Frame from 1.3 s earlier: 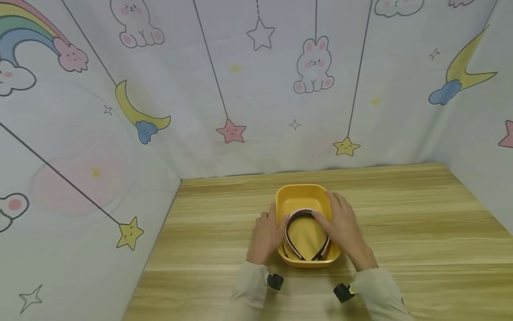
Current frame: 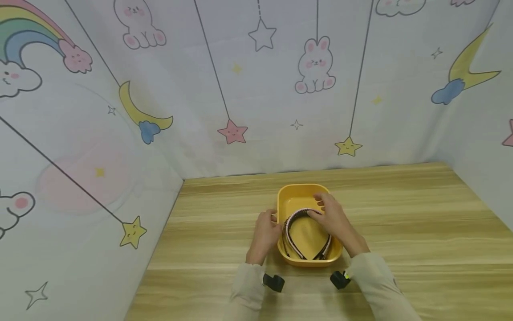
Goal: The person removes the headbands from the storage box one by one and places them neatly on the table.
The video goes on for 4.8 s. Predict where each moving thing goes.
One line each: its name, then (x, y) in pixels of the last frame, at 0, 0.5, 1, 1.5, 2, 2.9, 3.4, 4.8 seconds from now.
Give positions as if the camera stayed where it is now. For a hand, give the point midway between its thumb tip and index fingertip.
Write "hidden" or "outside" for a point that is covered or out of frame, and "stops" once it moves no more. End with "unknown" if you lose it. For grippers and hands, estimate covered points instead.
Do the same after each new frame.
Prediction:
pink headband: (308, 232) (308, 232) (308, 232) (307, 232) (307, 232) (308, 224) (311, 221) (329, 212)
right hand: (305, 203) (301, 205) (304, 208) (304, 208) (303, 208) (306, 199) (309, 196) (327, 188)

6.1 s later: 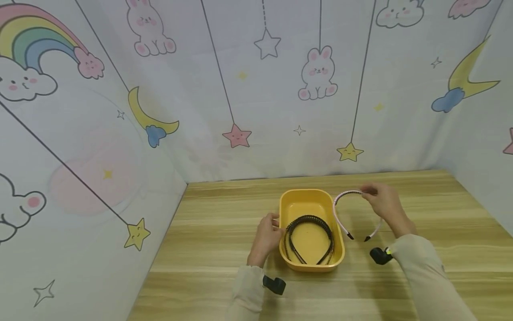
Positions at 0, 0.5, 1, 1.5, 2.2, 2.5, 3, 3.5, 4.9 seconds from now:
pink headband: (357, 213) (363, 215) (365, 223) (365, 224) stops
right hand: (355, 191) (360, 194) (362, 201) (361, 203) (358, 205) (357, 206) (358, 206) (359, 204) (327, 198)

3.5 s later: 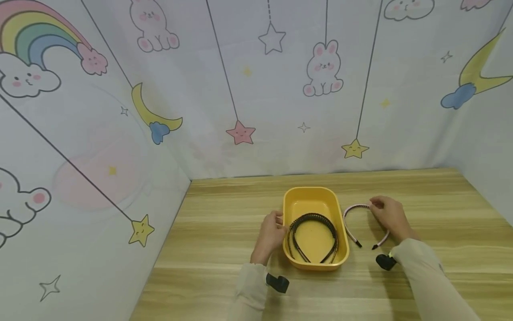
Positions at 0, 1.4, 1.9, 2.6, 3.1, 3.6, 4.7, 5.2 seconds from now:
black toothed headband: (313, 236) (313, 236) (313, 236) (313, 236) (314, 236) (314, 235) (316, 222) (318, 219)
right hand: (364, 202) (332, 196) (316, 202) (306, 205) (305, 209) (307, 211) (310, 195) (314, 193)

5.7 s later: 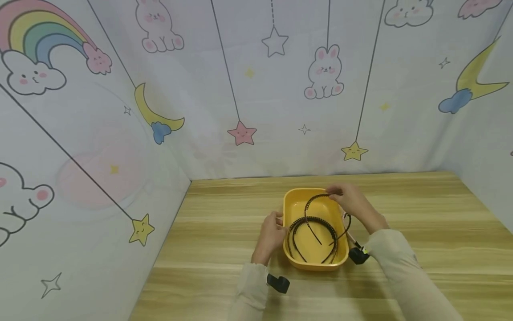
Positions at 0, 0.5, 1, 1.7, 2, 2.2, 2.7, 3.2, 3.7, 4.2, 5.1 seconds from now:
black toothed headband: (328, 218) (338, 215) (350, 215) (363, 215) (370, 216) (373, 216) (385, 222) (397, 226) (409, 229) (414, 231) (413, 233)
right hand: (322, 192) (334, 191) (344, 191) (357, 192) (363, 193) (366, 194) (378, 199) (389, 204) (401, 208) (407, 211) (407, 213)

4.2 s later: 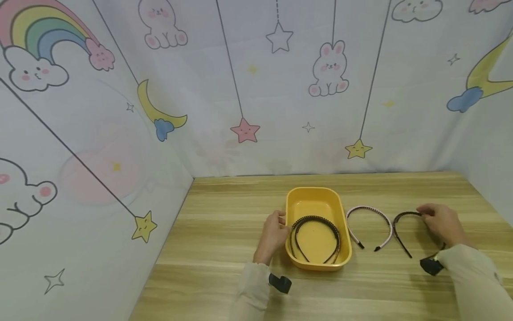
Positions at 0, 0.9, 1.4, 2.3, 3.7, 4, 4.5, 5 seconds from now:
right hand: (412, 212) (412, 214) (414, 214) (398, 200) (343, 201) (332, 205) (318, 211) (311, 210)

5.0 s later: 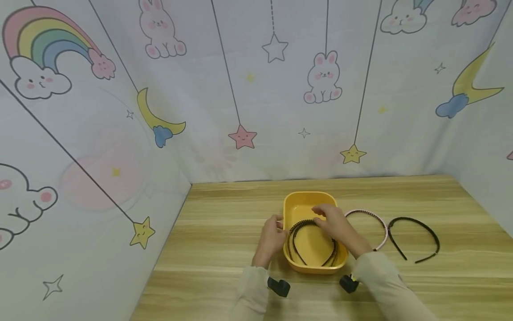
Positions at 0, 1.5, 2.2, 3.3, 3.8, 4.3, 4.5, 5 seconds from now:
brown ridged headband: (313, 242) (312, 242) (312, 240) (314, 226) (317, 220) (327, 222) (330, 225) (339, 230)
right hand: (308, 213) (304, 218) (304, 216) (309, 198) (312, 192) (322, 194) (325, 197) (334, 201)

